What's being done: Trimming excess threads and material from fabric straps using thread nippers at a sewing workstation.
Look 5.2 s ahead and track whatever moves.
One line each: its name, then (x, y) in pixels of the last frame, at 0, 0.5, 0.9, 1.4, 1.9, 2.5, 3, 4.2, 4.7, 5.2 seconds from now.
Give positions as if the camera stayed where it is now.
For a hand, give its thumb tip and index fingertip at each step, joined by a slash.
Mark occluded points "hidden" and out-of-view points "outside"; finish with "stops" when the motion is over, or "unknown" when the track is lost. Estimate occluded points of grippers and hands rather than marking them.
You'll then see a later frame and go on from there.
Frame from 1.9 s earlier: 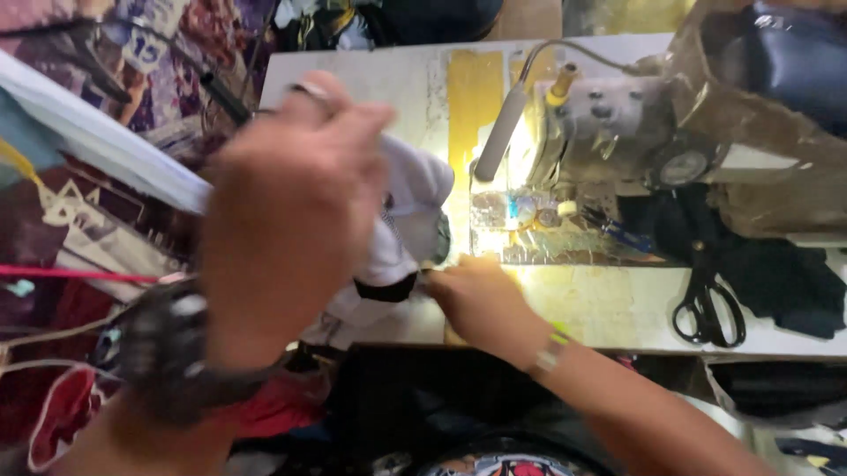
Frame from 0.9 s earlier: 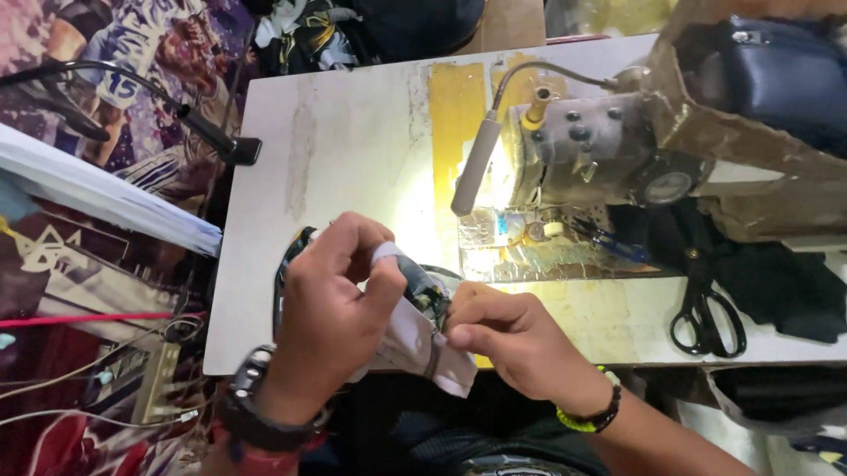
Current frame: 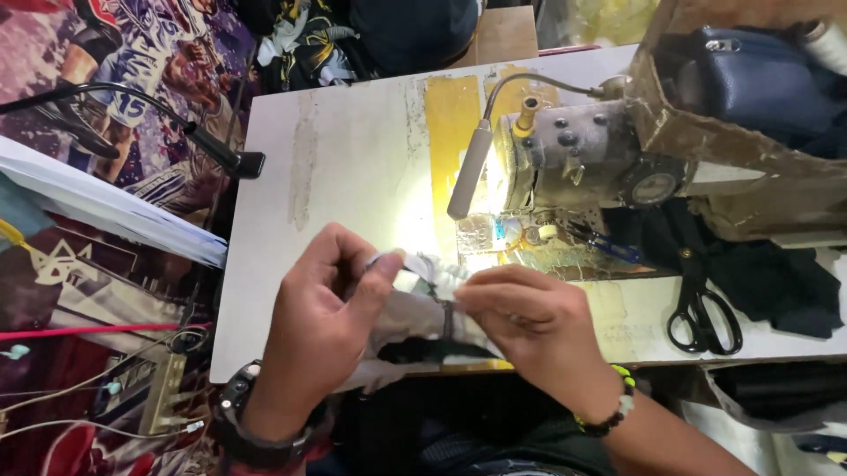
white and black garment piece: (413, 324) (411, 326) (417, 335) (427, 326) (429, 321) (434, 330) (435, 335) (444, 332) stops
blue thread nippers: (609, 247) (609, 247) (609, 247) (609, 247) (609, 247) (609, 247) (609, 247) (589, 237) (602, 241) (531, 358)
left hand: (395, 256)/(365, 283) (398, 292)/(375, 284) (388, 293)/(391, 281) (408, 278)/(403, 263) (406, 275)/(407, 266) (435, 310)/(425, 303) (424, 292)/(424, 290) (433, 296)/(431, 287) (434, 290)/(434, 284) (452, 305)/(452, 298)
right hand: (463, 310)/(452, 299) (467, 298)/(466, 283) (474, 306)/(474, 293) (486, 298)/(488, 290) (492, 299)/(489, 295) (491, 310)/(487, 312) (502, 312)/(499, 311) (567, 253)/(579, 251) (605, 251)/(599, 245) (514, 365)/(537, 318)

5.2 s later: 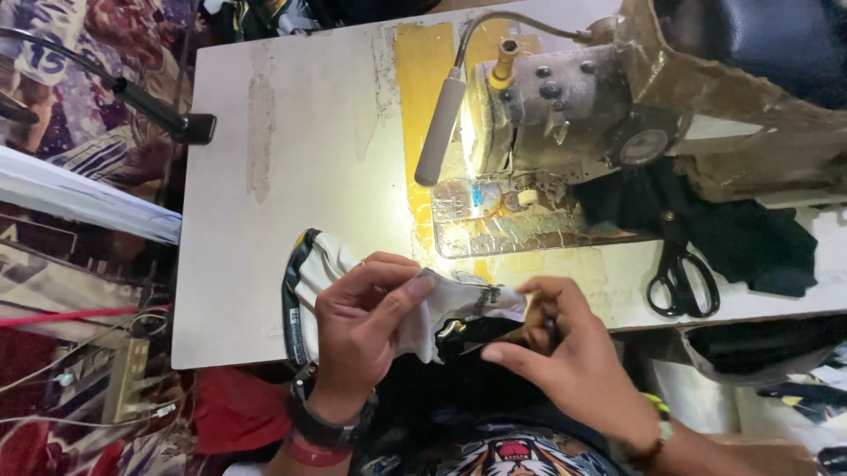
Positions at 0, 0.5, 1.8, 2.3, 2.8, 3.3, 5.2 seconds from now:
white and black garment piece: (417, 315) (417, 317) (342, 292) (344, 304) (344, 308) (350, 304) outside
blue thread nippers: (510, 338) (495, 341) (495, 304) (536, 324) (496, 335) (498, 336) (580, 246)
left hand: (423, 287)/(423, 280) (411, 281)/(413, 281) (433, 306)/(433, 306) (444, 327)/(444, 312) (469, 344)/(475, 338) (473, 344)/(481, 336) unknown
right hand: (492, 345)/(515, 294) (540, 315)/(509, 320) (502, 321)/(505, 348) (534, 336)/(515, 336) (512, 342)/(525, 369) (516, 333)/(537, 372) (420, 418)/(399, 408)

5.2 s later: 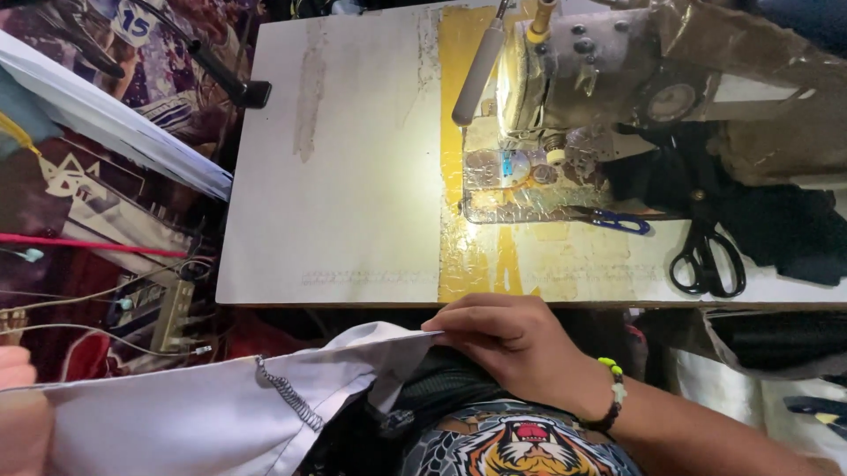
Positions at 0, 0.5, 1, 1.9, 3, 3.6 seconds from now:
white and black garment piece: (245, 410) (299, 373) (364, 375) (384, 333) (383, 328) (405, 355)
right hand: (444, 336)/(426, 327) (484, 326)/(470, 323) (503, 366)/(498, 363) (480, 302)/(488, 312) (472, 297)/(498, 310) (509, 372)/(514, 374)

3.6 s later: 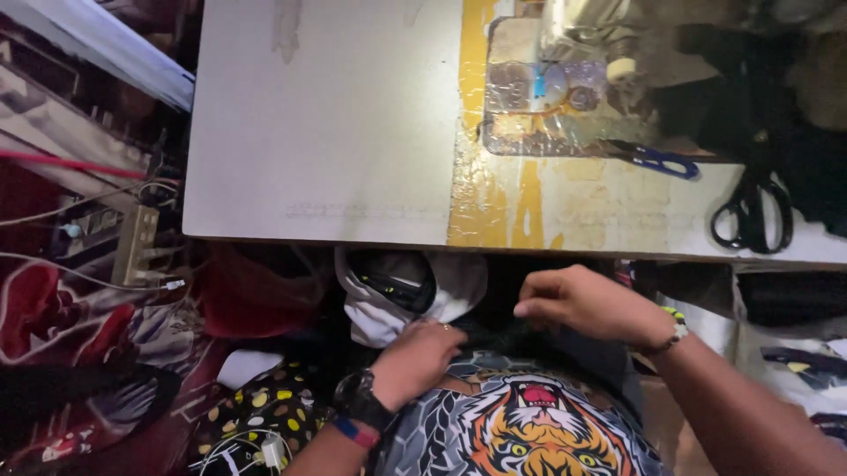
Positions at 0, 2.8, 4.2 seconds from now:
black fabric strip: hidden (420, 228) (575, 266)
right hand: (518, 314)/(522, 317) (762, 227)/(748, 219) (594, 189)/(537, 238)

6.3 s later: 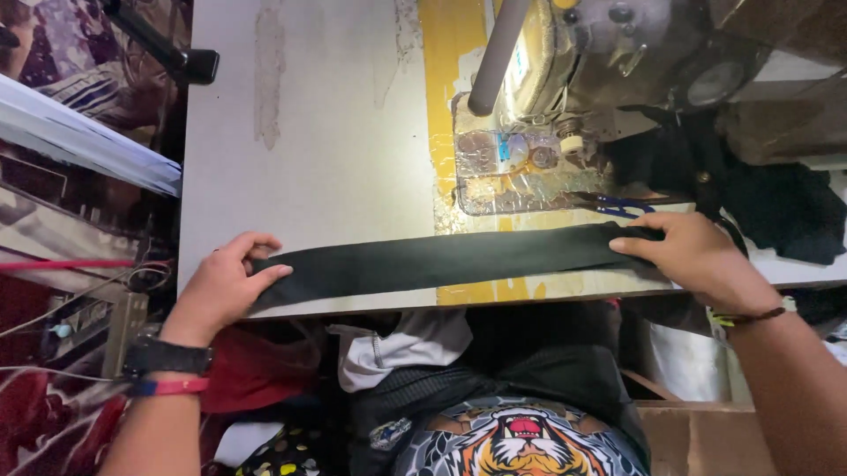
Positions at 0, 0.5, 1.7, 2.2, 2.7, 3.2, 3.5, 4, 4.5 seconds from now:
large black scissors: (709, 198) (709, 198) (709, 198) (709, 198) (612, 290) (506, 389) (443, 371) (445, 350) (474, 323)
black fabric strip: (450, 260) (443, 258) (454, 249) (462, 248) (451, 245) (450, 248) (453, 245) stops
left hand: (283, 271)/(275, 248) (251, 263)/(233, 261) (280, 264)/(277, 254) (279, 265)/(273, 250) (353, 252)/(346, 237) (435, 245)/(437, 235) (441, 248)/(441, 239) (446, 250)/(449, 231) (450, 249)/(453, 230)
right hand: (611, 244)/(629, 231) (625, 237)/(642, 240) (558, 299)/(562, 254) (691, 252)/(701, 247) unknown

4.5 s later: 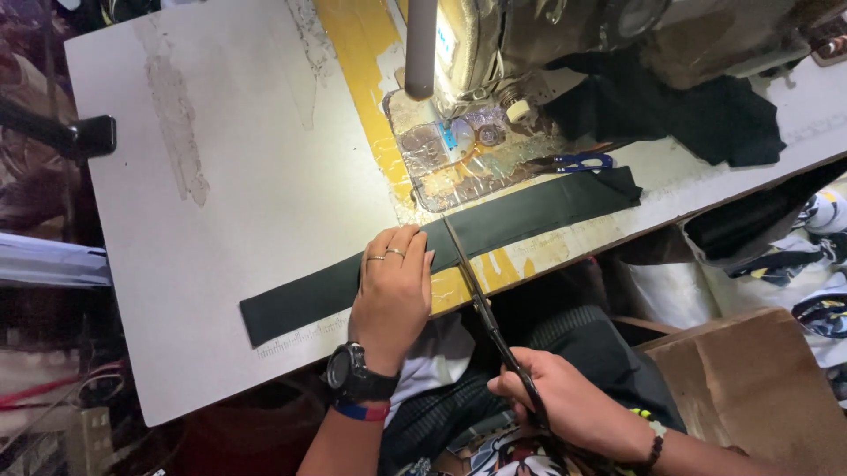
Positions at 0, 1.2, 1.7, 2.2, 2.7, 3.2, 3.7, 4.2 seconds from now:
large black scissors: (492, 328) (816, 78) stops
black fabric strip: (434, 246) (503, 334) (505, 322) (535, 291) (524, 294) (523, 236) (491, 243) (484, 235)
left hand: (428, 254)/(425, 234) (495, 346)/(480, 353) (491, 320)/(470, 326) (553, 308)/(523, 291) (527, 289)/(530, 269) (523, 226)/(524, 217) (485, 200)/(470, 213) (465, 177)/(460, 190)
right hand: (490, 383)/(513, 390) (470, 267)/(474, 254) (608, 173)/(600, 166) (538, 287)/(538, 284) (563, 308)/(564, 297) (504, 292)/(497, 280) (507, 300)/(504, 300) (504, 299)/(521, 285)

